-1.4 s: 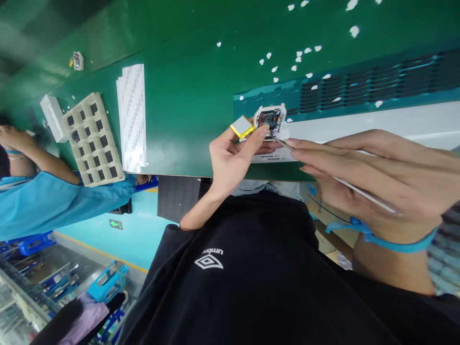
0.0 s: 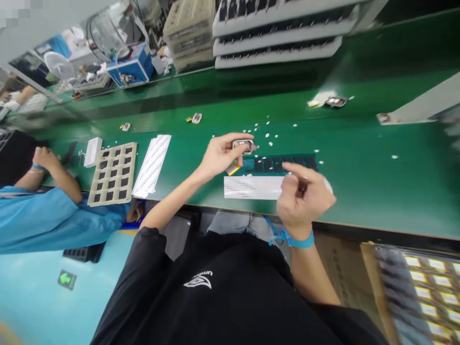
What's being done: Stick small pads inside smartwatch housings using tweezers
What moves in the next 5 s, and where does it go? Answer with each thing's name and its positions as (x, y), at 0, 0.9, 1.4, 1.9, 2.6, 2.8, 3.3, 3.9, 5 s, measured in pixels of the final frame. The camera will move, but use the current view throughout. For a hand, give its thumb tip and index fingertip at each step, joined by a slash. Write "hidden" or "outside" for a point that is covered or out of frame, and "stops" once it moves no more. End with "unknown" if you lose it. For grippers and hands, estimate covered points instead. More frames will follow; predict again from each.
metal tweezers: (285, 190) (277, 203) (287, 182) (275, 188) (260, 195) (271, 190) (301, 176) (282, 179) (288, 167)
black smartwatch housing with battery: (242, 146) (261, 178) (255, 184) (248, 181) (247, 184) (246, 188) (242, 193) (248, 194) (257, 190)
left hand: (250, 142)/(254, 138) (267, 178)/(276, 172) (259, 182)/(265, 183) (248, 177)/(253, 177) (252, 180)/(243, 181) (251, 184)/(245, 185) (240, 191)/(247, 189) (245, 194)/(253, 192) (264, 197)/(268, 182)
right hand: (284, 173)/(279, 167) (264, 180)/(267, 177) (267, 178)/(264, 175) (270, 152)/(264, 150) (262, 183)/(243, 172) (249, 181)/(249, 183) (300, 163)/(279, 181) (274, 170)/(269, 187) (275, 160)/(272, 178)

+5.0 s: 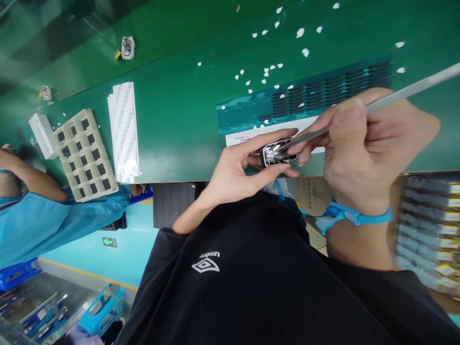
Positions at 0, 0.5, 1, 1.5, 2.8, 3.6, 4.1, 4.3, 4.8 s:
metal tweezers: (370, 108) (369, 107) (322, 99) (314, 113) (270, 179) (295, 173) (340, 144) (335, 146) (325, 150)
black smartwatch housing with battery: (277, 153) (276, 153) (260, 126) (270, 128) (230, 134) (234, 135) (176, 34) (174, 11) (155, 29)
left hand: (291, 165)/(298, 138) (288, 155)/(300, 143) (244, 134)/(260, 123) (248, 137)/(263, 132) (235, 127)/(228, 142) (245, 126)/(231, 135) (187, 49)/(184, 35) (165, 30)/(169, 15) outside
right hand: (342, 99)/(313, 134) (330, 110)/(301, 133) (296, 103)/(287, 109) (288, 108)/(277, 112) (259, 164)/(237, 168) (271, 166)/(268, 155) (320, 139)/(314, 123) (318, 141)/(318, 121) (313, 144)/(319, 123)

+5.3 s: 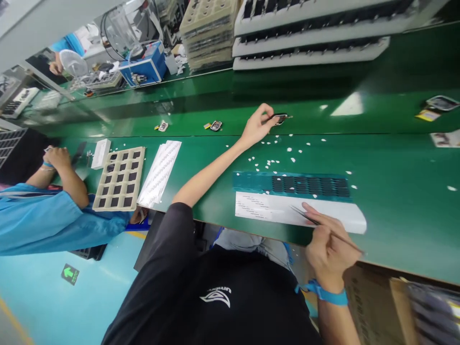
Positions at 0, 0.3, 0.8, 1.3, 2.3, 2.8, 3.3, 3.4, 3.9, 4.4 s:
metal tweezers: (327, 230) (314, 236) (288, 249) (271, 247) (269, 237) (265, 231) (265, 213) (277, 211) (307, 212) (314, 211)
black smartwatch housing with battery: (279, 119) (286, 184) (264, 203) (252, 202) (247, 217) (247, 210) (251, 220) (254, 221) (257, 214) (268, 220)
left hand: (278, 120)/(276, 119) (292, 179)/(297, 177) (263, 207)/(282, 198) (249, 209)/(267, 199) (249, 217)/(255, 215) (248, 209)/(246, 200) (258, 218)/(246, 210) (260, 221)/(248, 209) (255, 214)/(260, 210) (262, 220)/(272, 218)
right hand: (320, 223)/(301, 214) (304, 200)/(313, 187) (272, 206)/(274, 201) (257, 210)/(254, 204) (267, 209)/(253, 202) (264, 213)/(249, 204) (254, 213)/(256, 217) (249, 213)/(255, 219) (311, 197)/(290, 212) (309, 200)/(294, 211)

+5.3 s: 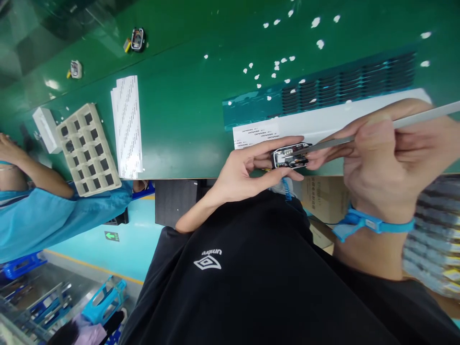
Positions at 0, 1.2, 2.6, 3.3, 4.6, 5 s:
metal tweezers: (374, 130) hidden hidden (309, 179) (405, 141) (394, 139)
black smartwatch housing with battery: (290, 156) (276, 147) (262, 113) (258, 124) (195, 12) (165, 12)
left hand: (294, 170)/(305, 143) (273, 149)/(282, 140) (256, 118)/(260, 120) (260, 118)/(249, 136) (195, 15)/(194, 16) outside

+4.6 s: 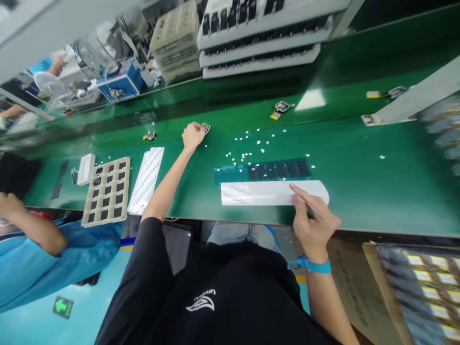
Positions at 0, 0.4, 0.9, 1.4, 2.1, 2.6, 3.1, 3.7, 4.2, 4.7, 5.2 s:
metal tweezers: (309, 204) (308, 204) (299, 197) hidden hidden hidden (243, 213) hidden hidden (243, 213) (245, 224)
black smartwatch housing with battery: (205, 127) (189, 125) stops
black smartwatch housing with battery: (282, 106) (284, 98) (291, 114) (315, 227) (232, 206) (223, 207) (225, 205) (230, 209) (230, 212) (225, 208) (231, 213)
left hand: (204, 130)/(204, 129) (281, 106)/(270, 102) (285, 109)/(276, 108) (272, 194)/(259, 182) (236, 206)/(229, 203) (230, 210)/(226, 206) (230, 210)/(227, 205) (234, 205)/(239, 208) (234, 207)/(239, 209) (230, 207)/(228, 206) (235, 210)/(229, 214)
right hand: (294, 197)/(288, 186) (286, 200)/(287, 189) (280, 196)/(288, 184) (260, 201)/(266, 188) (237, 203)/(240, 205) (233, 207)/(231, 200) (238, 208)/(232, 202) (241, 204)/(237, 205) (252, 191)/(243, 187) (244, 209)/(229, 201) (247, 214)/(230, 207)

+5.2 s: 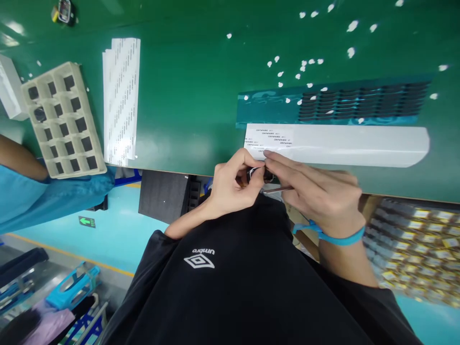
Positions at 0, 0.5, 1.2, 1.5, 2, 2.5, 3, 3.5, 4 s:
metal tweezers: (277, 189) (316, 170) (367, 143) (368, 145) (394, 154) (394, 151) (387, 149) (390, 149) (413, 114)
black smartwatch housing with battery: (260, 174) (272, 183) (269, 162) (267, 164) (293, 169) (295, 171) (294, 172) (295, 172) (313, 160)
left hand: (268, 170)/(257, 174) (282, 185)/(281, 178) (272, 163)/(274, 160) (271, 164)/(278, 152) (298, 180)/(310, 155) (291, 186)/(318, 159) (290, 187)/(312, 159) (292, 187)/(314, 162) (304, 160)/(323, 153)
right hand: (281, 173)/(258, 164) (280, 171)/(281, 178) (378, 124)/(318, 152) (369, 133)/(322, 151) (400, 135)/(354, 157) (371, 137)/(333, 159) (366, 138)/(327, 156) (376, 137)/(333, 157) outside/(374, 107)

